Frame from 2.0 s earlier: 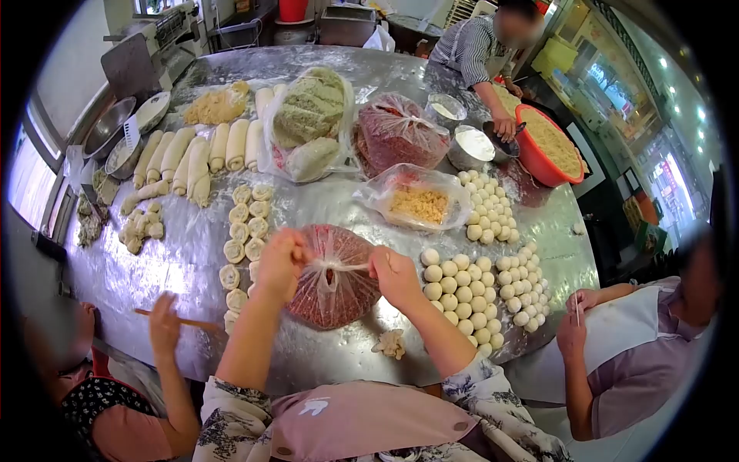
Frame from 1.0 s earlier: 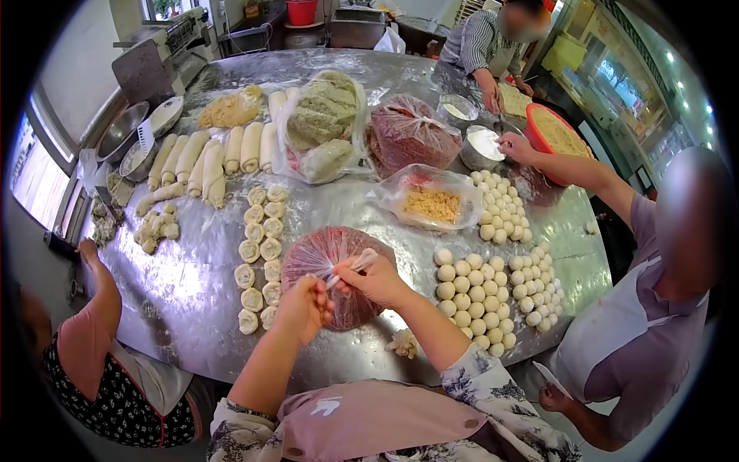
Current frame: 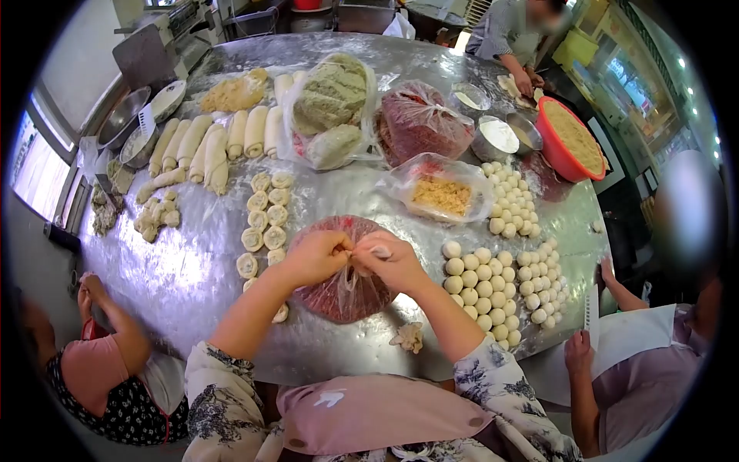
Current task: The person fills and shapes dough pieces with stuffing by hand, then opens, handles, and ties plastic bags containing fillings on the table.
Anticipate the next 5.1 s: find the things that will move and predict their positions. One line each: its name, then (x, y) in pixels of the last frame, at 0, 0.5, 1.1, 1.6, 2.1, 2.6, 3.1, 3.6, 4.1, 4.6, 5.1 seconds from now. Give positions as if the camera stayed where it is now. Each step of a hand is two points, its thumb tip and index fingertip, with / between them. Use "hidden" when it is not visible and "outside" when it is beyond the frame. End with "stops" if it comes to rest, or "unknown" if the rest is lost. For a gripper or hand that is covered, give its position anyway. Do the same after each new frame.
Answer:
plastic bag of reddish-brown filling: (343, 274) (349, 270) (346, 262) (345, 259) (325, 232) (213, 286) (351, 209) (401, 114) (408, 118) stops
plastic bag of dark red filling: (423, 121) (423, 121) (416, 119) (418, 122) (417, 114) (365, 271) (383, 274) (372, 274) stops
left hand: (347, 255)/(350, 253) (342, 260)/(343, 251) (352, 268)/(349, 255) (362, 257)/(355, 245) (284, 223)/(276, 218) (162, 254)/(159, 252) (307, 121)/(313, 126) (393, 84)/(386, 82) (400, 129)/(398, 120) (352, 299)/(354, 274) (370, 275)/(367, 257)
right hand: (363, 250)/(365, 256) (389, 233)/(388, 243) (430, 103)/(435, 107) (442, 101)/(440, 106) (444, 54)/(445, 57) (380, 245)/(378, 253) (461, 270)/(458, 264) (504, 299)/(502, 295) (496, 310)/(494, 304) (440, 351)/(440, 339) (406, 276)/(406, 269)

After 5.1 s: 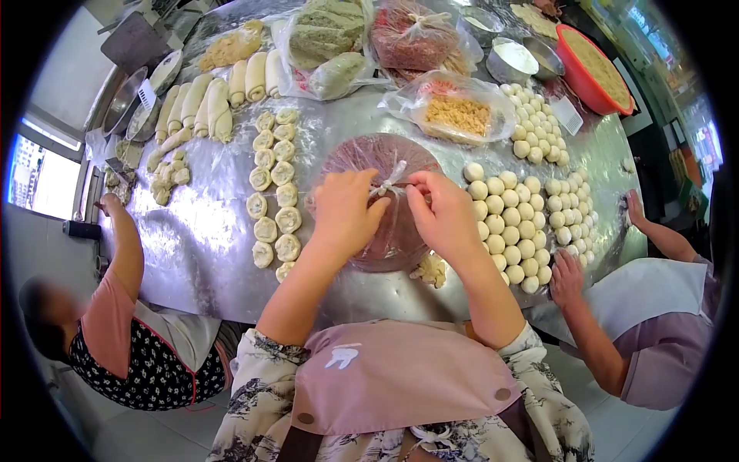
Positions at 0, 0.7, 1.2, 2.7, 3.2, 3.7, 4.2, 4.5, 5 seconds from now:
handful of dark red filling: hidden hidden hidden hidden hidden hidden hidden (383, 179) (384, 94)
left hand: (377, 195)/(372, 176) (374, 186)/(376, 180) (367, 184)/(368, 176) (363, 219)/(368, 196) (354, 160)/(338, 135) (357, 212)/(347, 178) (378, 265)/(373, 241) (361, 243)/(358, 225) (352, 203)/(348, 194)
right hand: (415, 192)/(415, 184) (388, 188)/(392, 180) (409, 170)/(417, 169) (426, 121)/(427, 112) (426, 192)/(429, 153) (394, 184)/(402, 155) (368, 194)/(381, 190) (375, 154)/(365, 168) (385, 90)/(359, 112)

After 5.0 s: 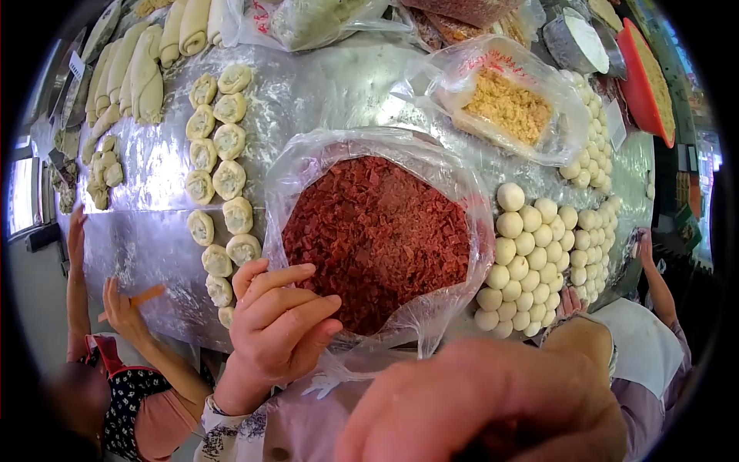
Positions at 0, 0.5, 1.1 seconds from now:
handful of dark red filling: (508, 442) (444, 396) (398, 356)
left hand: (340, 320)/(333, 304) (336, 313)/(332, 299) (265, 325)/(253, 313)
right hand: (524, 431)/outside outside (411, 315)/(380, 297)

